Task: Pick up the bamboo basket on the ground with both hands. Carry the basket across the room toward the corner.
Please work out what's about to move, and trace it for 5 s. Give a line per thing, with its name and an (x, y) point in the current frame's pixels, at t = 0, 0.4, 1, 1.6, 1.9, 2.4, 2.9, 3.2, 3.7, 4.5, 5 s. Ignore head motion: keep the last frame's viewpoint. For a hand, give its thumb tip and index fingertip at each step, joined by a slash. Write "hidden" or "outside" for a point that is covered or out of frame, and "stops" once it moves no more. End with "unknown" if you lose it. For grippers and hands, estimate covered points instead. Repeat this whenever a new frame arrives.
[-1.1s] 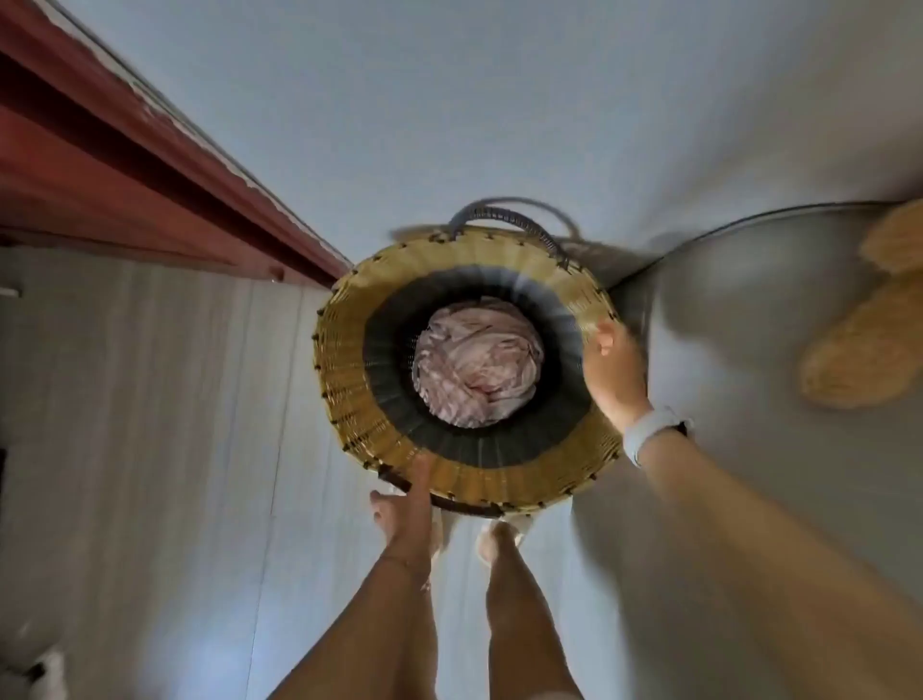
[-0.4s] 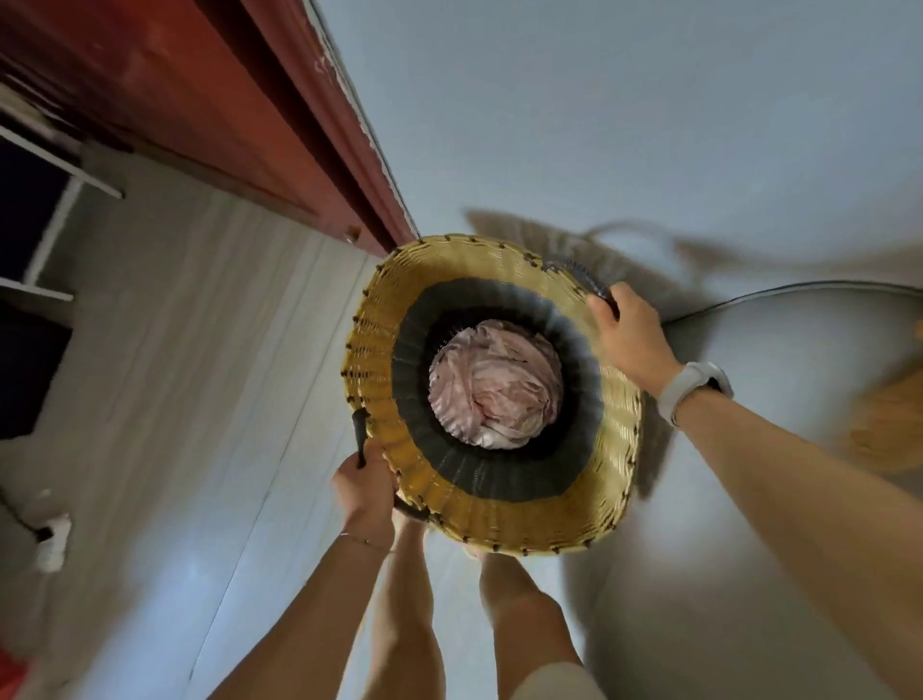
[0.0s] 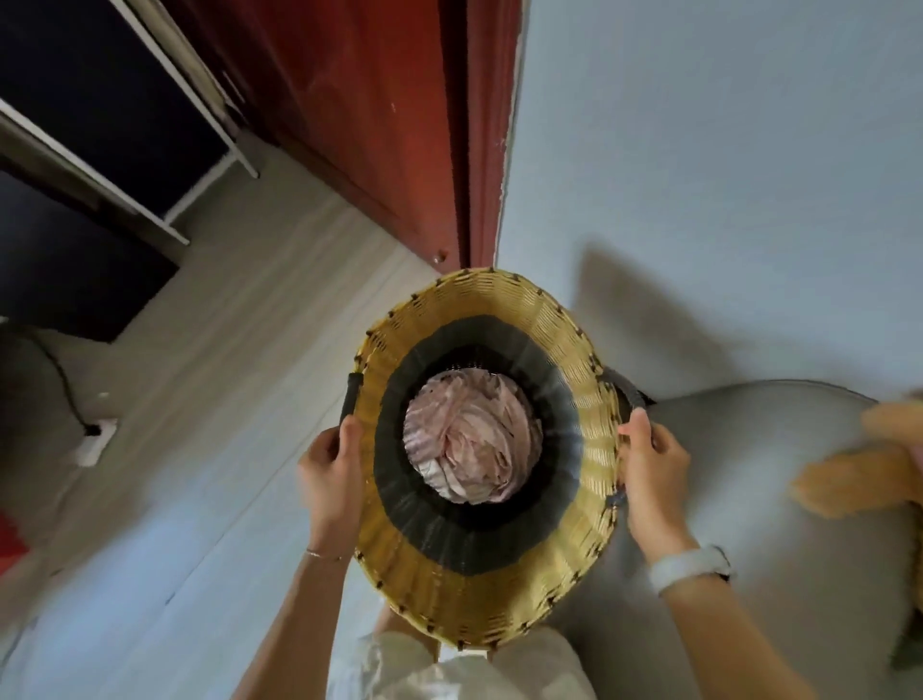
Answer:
woven bamboo basket with pink cloth inside: (483, 455) (315, 590) outside outside outside outside hidden hidden hidden hidden hidden
left hand: (347, 416)/(366, 447) (149, 611)/(191, 619) outside outside outside outside unknown
right hand: (632, 411)/(614, 440) (474, 480)/(468, 526) outside outside outside outside unknown

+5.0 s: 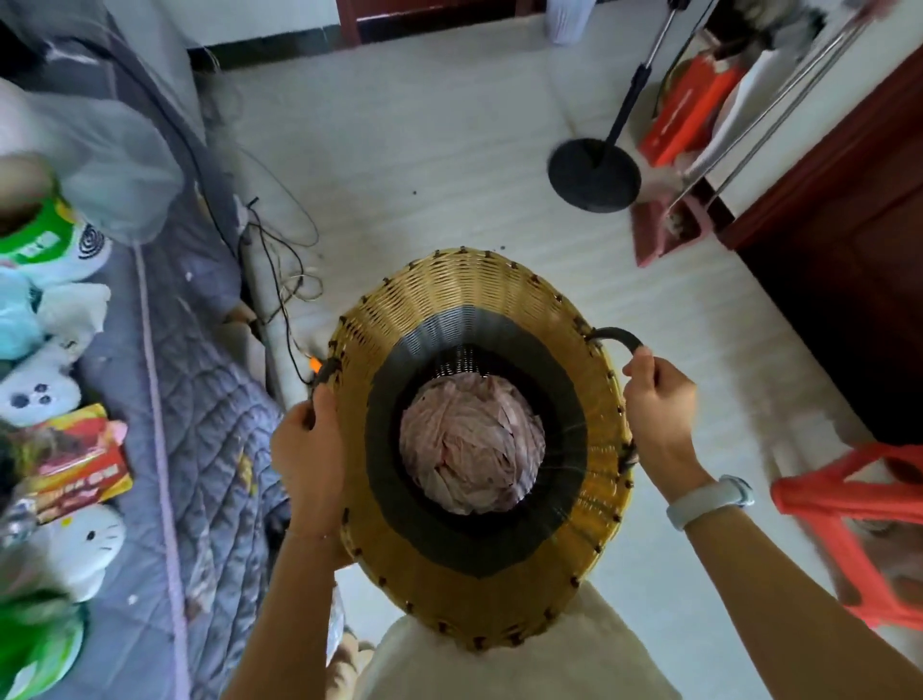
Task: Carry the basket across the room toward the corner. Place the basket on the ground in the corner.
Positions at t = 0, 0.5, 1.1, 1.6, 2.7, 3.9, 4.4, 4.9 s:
woven bamboo basket with pink cloth inside: (477, 446) (382, 203) (312, 45) outside outside outside outside outside
left hand: (318, 380)/(333, 427) (257, 165)/(268, 194) (202, 16)/(222, 43) outside outside outside outside outside
right hand: (642, 339)/(618, 370) (491, 109)/(481, 143) outside outside outside outside outside outside

